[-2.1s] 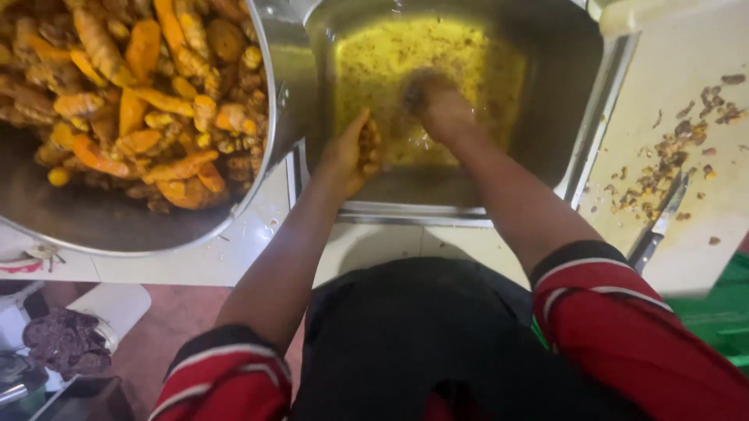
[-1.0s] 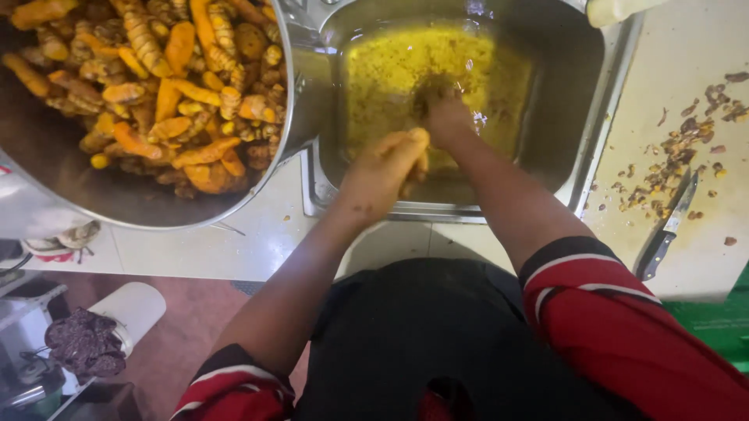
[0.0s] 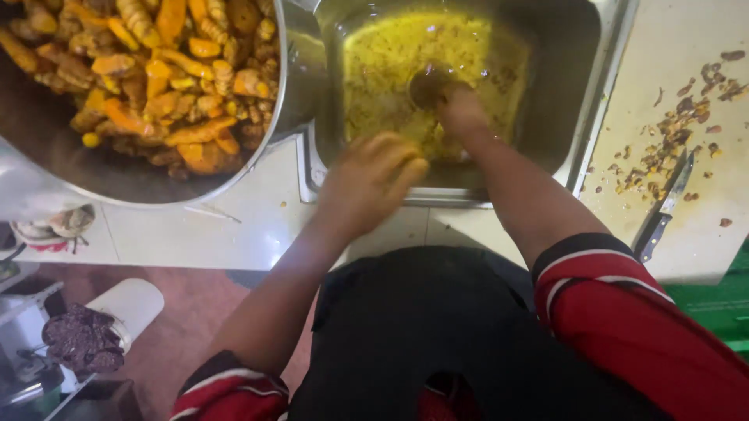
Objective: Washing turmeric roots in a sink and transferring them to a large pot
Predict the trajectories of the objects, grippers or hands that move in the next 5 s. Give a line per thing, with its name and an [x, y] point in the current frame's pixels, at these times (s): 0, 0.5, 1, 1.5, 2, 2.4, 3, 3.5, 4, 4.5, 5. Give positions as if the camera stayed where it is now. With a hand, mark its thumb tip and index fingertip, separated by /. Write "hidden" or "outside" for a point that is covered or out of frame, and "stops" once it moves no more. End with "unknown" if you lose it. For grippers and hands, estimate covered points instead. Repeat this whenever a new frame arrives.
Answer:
handful of small turmeric bits and peels: hidden hidden hidden [421, 113] [502, 159] [515, 195] [532, 186] [515, 195] [499, 194] [506, 202] [505, 206]
left hand: [419, 167]/[413, 158] [392, 164]/[382, 160] [394, 161]/[384, 159] [392, 166]/[382, 164] [384, 172]/[378, 163] [522, 220]/[516, 166] [523, 186]/[510, 169] [524, 197]/[526, 190] [255, 102]/[201, 102] [489, 222]/[484, 206] [503, 223]/[485, 197]
right hand: [437, 104]/[440, 94] [410, 98]/[419, 83] [409, 108]/[414, 99] [414, 104]/[415, 108] [552, 127]/[487, 106] [565, 158]/[500, 139] [554, 157]/[501, 145] [549, 158]/[498, 164] [561, 164]/[497, 153] [572, 173]/[498, 154] [571, 179]/[497, 164]

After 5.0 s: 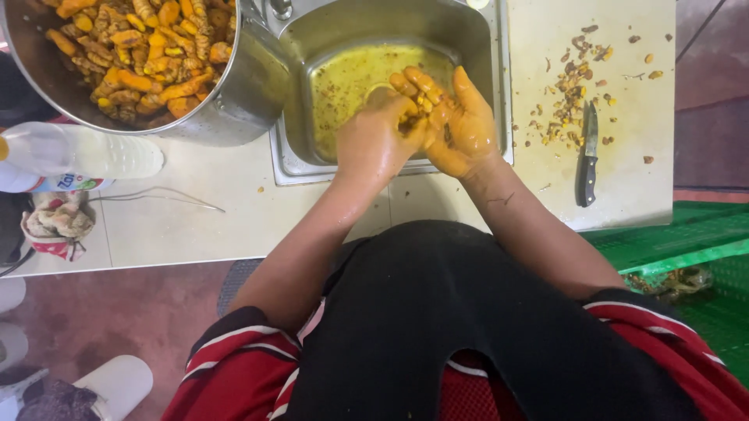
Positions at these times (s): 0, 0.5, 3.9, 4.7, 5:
left hand: [426, 123]/[411, 110] [406, 110]/[405, 100] [335, 76]/[336, 63] [333, 91]/[339, 85] [331, 98]/[334, 91]
right hand: [460, 68]/[409, 73] [463, 65]/[408, 72] [679, 128]/[669, 113] [371, 115]/[367, 103] [377, 117]/[377, 116]

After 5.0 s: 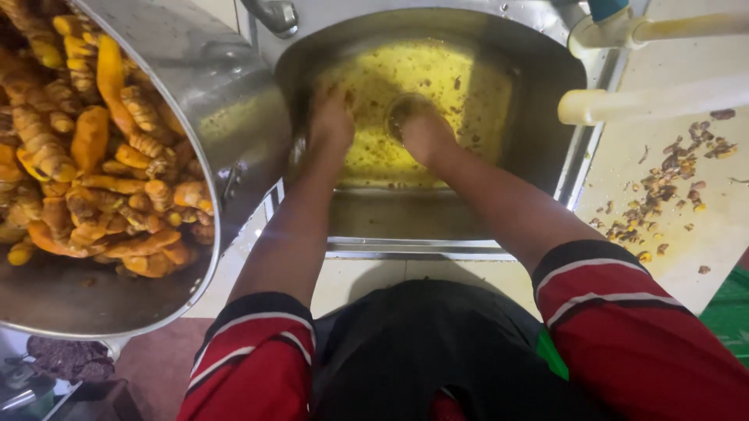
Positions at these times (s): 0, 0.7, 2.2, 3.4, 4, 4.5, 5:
small clump of wet turmeric scraps: hidden hidden [461, 247] [408, 264] [420, 288] hidden hidden
left hand: [346, 99]/[351, 91] [363, 151]/[362, 138] [461, 263]/[490, 223] [358, 245]/[417, 234] [323, 277]/[444, 235] [521, 302]/[533, 237] [530, 260]/[537, 205]
right hand: [401, 128]/[401, 123] [414, 148]/[417, 142] [479, 302]/[482, 292] [328, 310]/[348, 274] [425, 329]/[424, 317] [521, 269]/[510, 263] [637, 224]/[617, 221]

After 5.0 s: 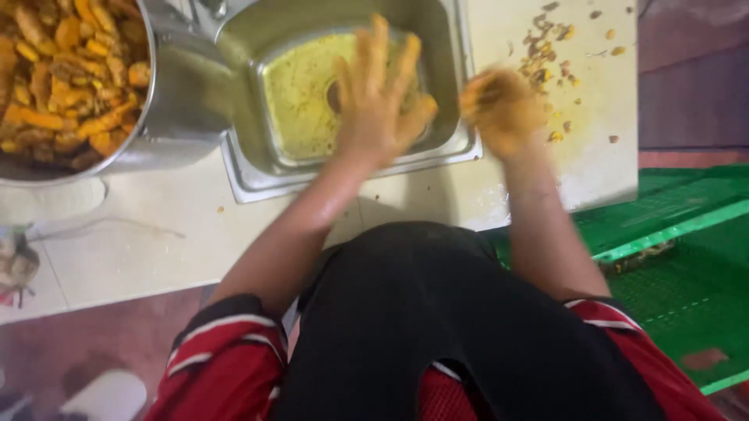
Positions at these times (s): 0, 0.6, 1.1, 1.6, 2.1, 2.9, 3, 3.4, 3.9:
left hand: [429, 99]/[409, 39] [294, 152]/[287, 140] [286, 148]/[282, 143] [283, 147]/[280, 143] [284, 147]/[282, 146] [288, 155]/[285, 152] [288, 155]/[285, 152] [286, 152]/[283, 151] [292, 154]/[285, 153]
right hand: [511, 69]/[496, 71] [368, 88]/[363, 72] [339, 105]/[333, 90] [344, 95]/[345, 99] [352, 98]/[359, 97] [416, 78]/[414, 73] [393, 95]/[385, 87] [386, 129]/[383, 121] [392, 109]/[400, 113]

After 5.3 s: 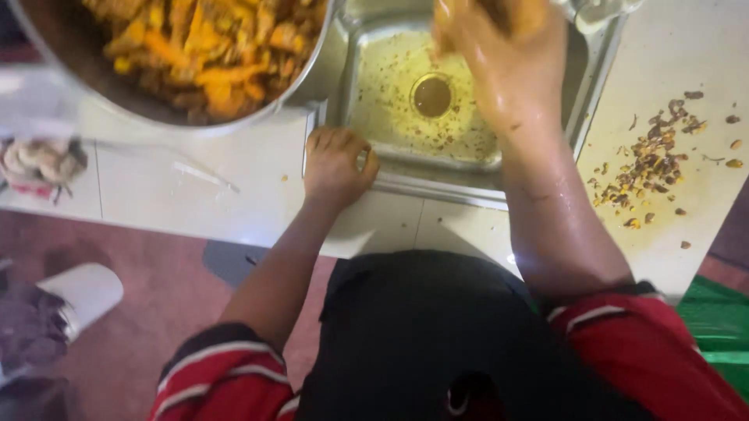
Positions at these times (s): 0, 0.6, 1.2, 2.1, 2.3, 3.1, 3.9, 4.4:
right hand: [441, 20]/[443, 2] [427, 107]/[439, 96] [433, 102]/[426, 96] [658, 147]/[653, 128] [671, 153]/[688, 149] [432, 109]/[432, 102] [451, 107]/[451, 100] unknown

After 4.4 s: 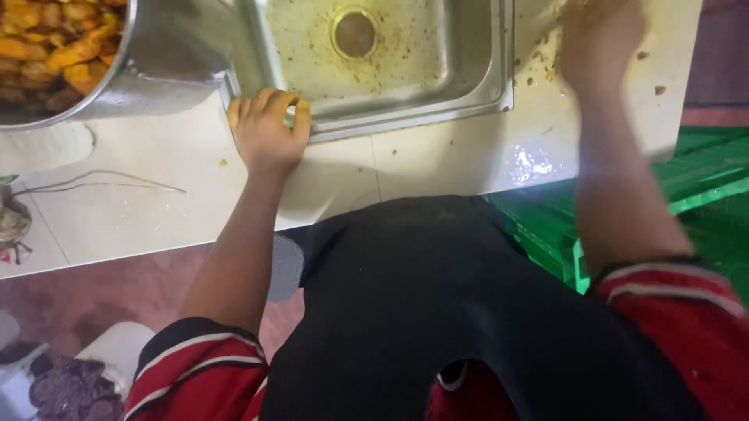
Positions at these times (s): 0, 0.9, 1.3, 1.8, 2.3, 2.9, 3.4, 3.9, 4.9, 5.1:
pile of turmeric peelings: [595, 9] [595, 9] [595, 9] [595, 9] [595, 9] [595, 9] [595, 9] [595, 9] [625, 29] [627, 15]
left hand: [299, 102]/[297, 101] [299, 118]/[297, 119] [300, 118]/[299, 117] [302, 115]/[298, 113] [302, 115]/[300, 112] [305, 112]/[301, 115] [306, 109]/[303, 113] [305, 109]/[305, 116] [300, 112]/[297, 115] [301, 113]/[294, 117]

